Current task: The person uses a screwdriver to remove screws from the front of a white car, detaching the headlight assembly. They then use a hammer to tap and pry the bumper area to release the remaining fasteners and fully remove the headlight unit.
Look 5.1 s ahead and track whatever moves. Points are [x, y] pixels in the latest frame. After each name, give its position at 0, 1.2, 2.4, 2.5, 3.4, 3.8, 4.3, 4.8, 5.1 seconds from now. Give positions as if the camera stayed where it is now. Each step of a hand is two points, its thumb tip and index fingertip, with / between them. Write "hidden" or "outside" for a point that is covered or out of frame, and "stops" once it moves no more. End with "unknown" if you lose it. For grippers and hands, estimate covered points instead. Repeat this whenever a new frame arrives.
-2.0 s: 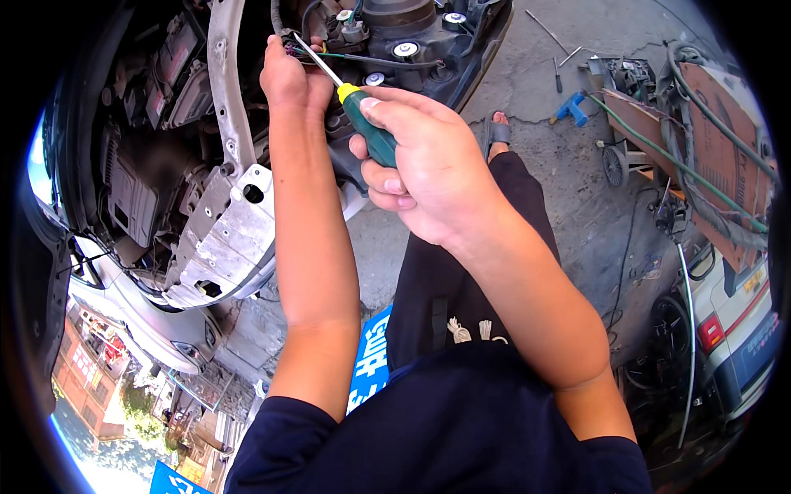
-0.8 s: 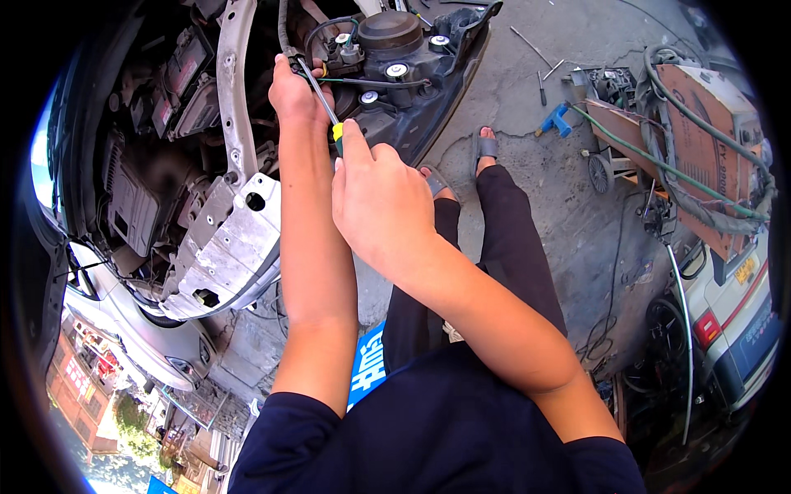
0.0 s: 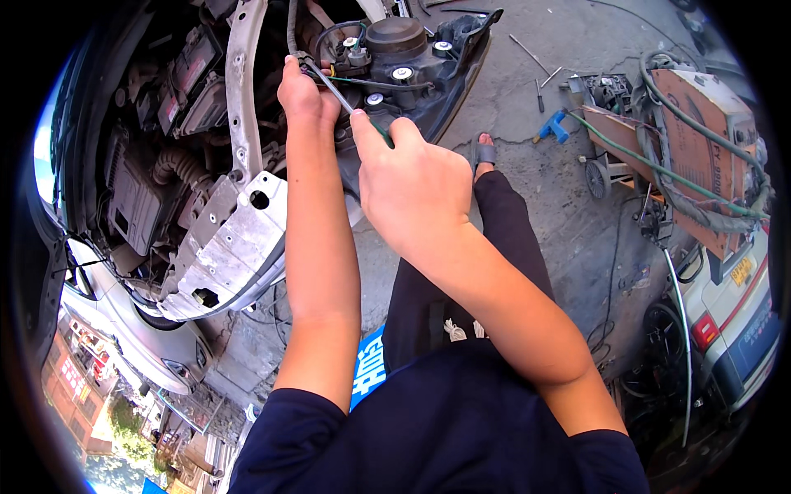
green and yellow screwdriver: [353, 114] [352, 105] [348, 104] [346, 103] [346, 95] [342, 93] [340, 91] [344, 101] [334, 98]
right hand: [378, 165]/[366, 120] [364, 128]/[372, 117] [367, 156]/[362, 109] [367, 156]/[362, 108] [364, 136]/[359, 102] [367, 135]/[360, 99] [356, 118]/[363, 100] [349, 120]/[364, 107] [332, 115]/[348, 102]

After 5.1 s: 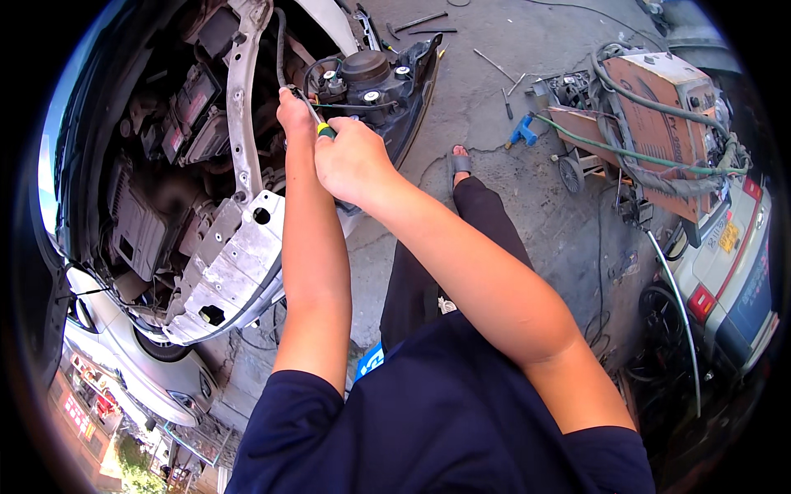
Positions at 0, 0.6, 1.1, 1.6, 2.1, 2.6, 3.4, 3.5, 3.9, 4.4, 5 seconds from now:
green and yellow screwdriver: [321, 125] [326, 118] [318, 132] [327, 119] [356, 81] [350, 77] [420, 59] [428, 63] [466, 44] [483, 65] hidden
car headlight assembly: [376, 100] [376, 100] [376, 100] [376, 100] [376, 100] [376, 100] [376, 100] [376, 100] [376, 100] [376, 100] [347, 129]
gray wiring harness with plug: [281, 57] [281, 57] [282, 56] [283, 57] [285, 67] [283, 79] [288, 71] [294, 62] [294, 61] [296, 81] [337, 79]
left hand: [281, 86]/[299, 90] [277, 85]/[299, 87] [281, 85]/[306, 93] [279, 88]/[304, 89] [283, 96]/[302, 95] [283, 108]/[299, 105] [303, 87]/[308, 101] [304, 84]/[320, 95] [305, 87]/[323, 94] [298, 105]/[319, 110] [353, 92]/[320, 103]
right hand: [321, 138]/[332, 127] [327, 133]/[336, 123] [323, 147]/[328, 146] [329, 134]/[337, 125] [350, 50]/[348, 58] [343, 13]/[345, 22] [392, 52]/[389, 46] [394, 63]/[393, 55] [450, 38]/[449, 22] [445, 25]/[450, 22] [335, 69]/[320, 70]

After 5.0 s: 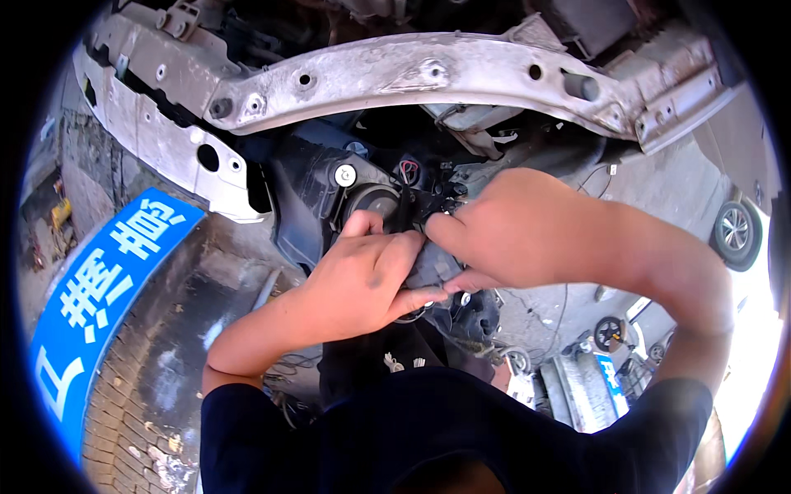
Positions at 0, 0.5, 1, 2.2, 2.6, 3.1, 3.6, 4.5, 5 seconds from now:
car headlight assembly: [381, 224] [390, 218] [393, 221] [416, 388] outside outside [364, 461] [334, 363] [326, 341]
gray wiring harness with plug: [452, 247] [496, 263] [544, 124] [544, 124] [544, 124] hidden hidden hidden hidden
left hand: [428, 302]/[414, 242] [423, 273]/[412, 209] [256, 242]/[254, 244] [222, 283]/[245, 262] [272, 258]/[304, 250] [308, 280]/[320, 285] [330, 253]/[329, 261] [389, 326]/[387, 312] [361, 380]/[358, 375]
right hand: [465, 281]/[470, 238] [507, 253]/[494, 218] [489, 293]/[497, 269] outside outside outside [345, 488]/[347, 483] [321, 368]/[311, 362] [303, 330]/[298, 322]

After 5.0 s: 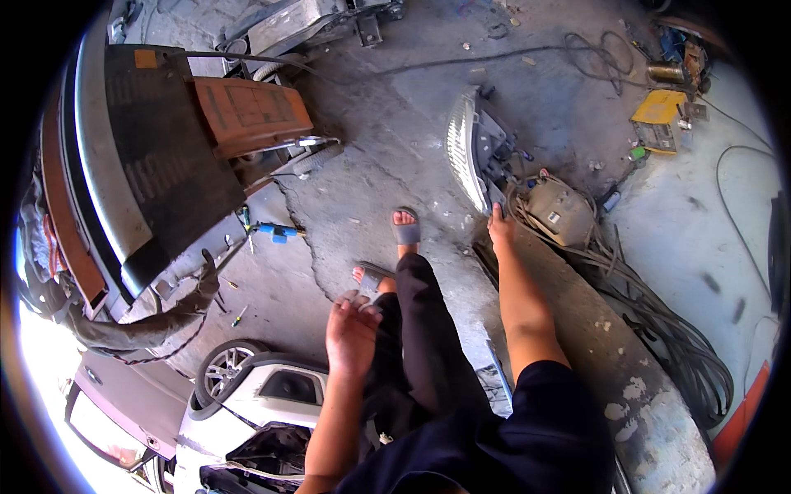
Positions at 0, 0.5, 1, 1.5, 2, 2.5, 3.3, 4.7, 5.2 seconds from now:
car headlight assembly: [482, 151] [477, 169] [483, 178] stops
left hand: [342, 306]/[353, 294] [356, 303]/[368, 295] [306, 340]/[318, 316] [265, 438]/[261, 421] [468, 457]/[467, 455] [393, 430]/[390, 427] [287, 393]/[287, 389] [327, 437]/[324, 434] [377, 421]/[377, 419]
right hand: [495, 202]/[490, 221] [479, 234]/[469, 244] [358, 339]/[350, 320] [248, 424]/[252, 401] [384, 185]/[390, 189] [504, 196]/[500, 196] [477, 298]/[481, 294] [481, 253]/[483, 253] [416, 257]/[405, 251]

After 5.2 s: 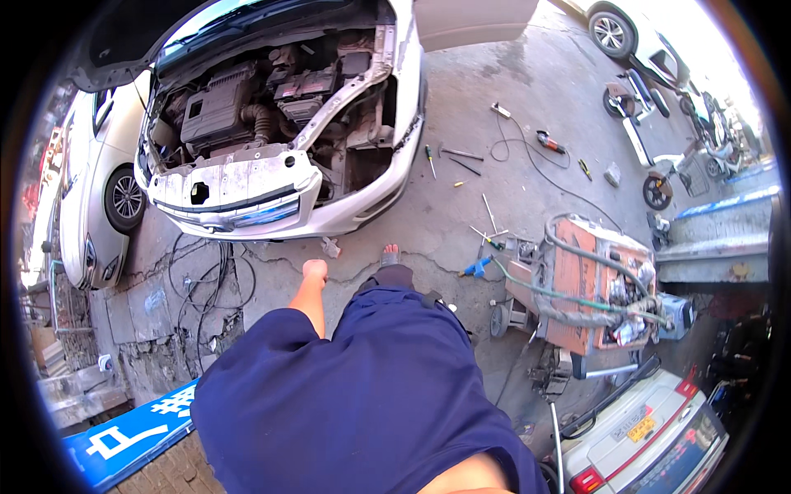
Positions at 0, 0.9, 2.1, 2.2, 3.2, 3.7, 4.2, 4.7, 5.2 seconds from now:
left hand: [323, 263]/[326, 265] [249, 284]/[255, 282] [228, 193]/[229, 197] [231, 199]/[228, 197] [408, 163]/[407, 158] [461, 171]/[459, 168] [288, 300]/[285, 297] [340, 229]/[342, 233] [372, 175]/[369, 174]
right hand: [474, 380]/[475, 374] [479, 225]/[477, 227] [436, 328]/[434, 329] [437, 332]/[436, 328] [384, 377]/[382, 379] [395, 370]/[394, 370] [475, 366]/[475, 360] [500, 338]/[499, 333] [525, 231]/[521, 229]

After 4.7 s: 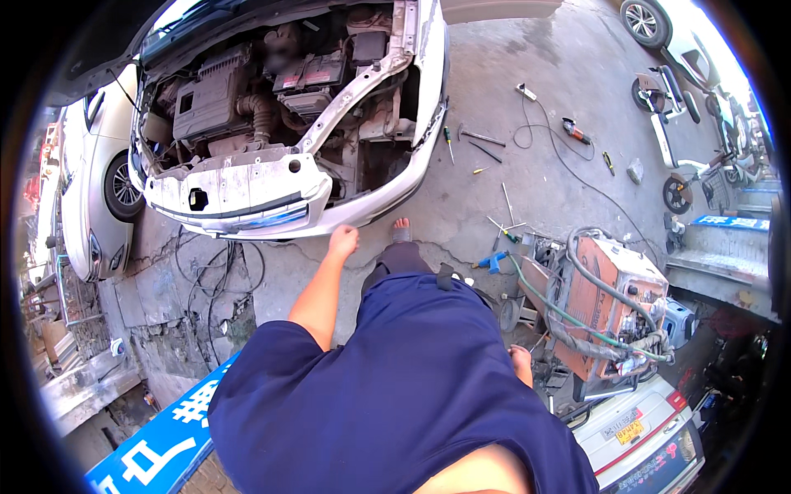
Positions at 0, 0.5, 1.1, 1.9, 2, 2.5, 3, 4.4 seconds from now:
left hand: [354, 234]/[355, 236] [388, 177]/[385, 173] [407, 93]/[407, 91] [422, 105]/[414, 94] [409, 134]/[405, 124] [381, 149]/[382, 141] [430, 107]/[434, 105] [403, 82]/[402, 85]
right hand: [509, 348]/[509, 342] [548, 248]/[544, 245] [550, 227]/[546, 227] [567, 200]/[562, 201] [563, 196]/[559, 195] [558, 205]/[554, 199] [578, 195]/[576, 189] [593, 198]/[592, 194]

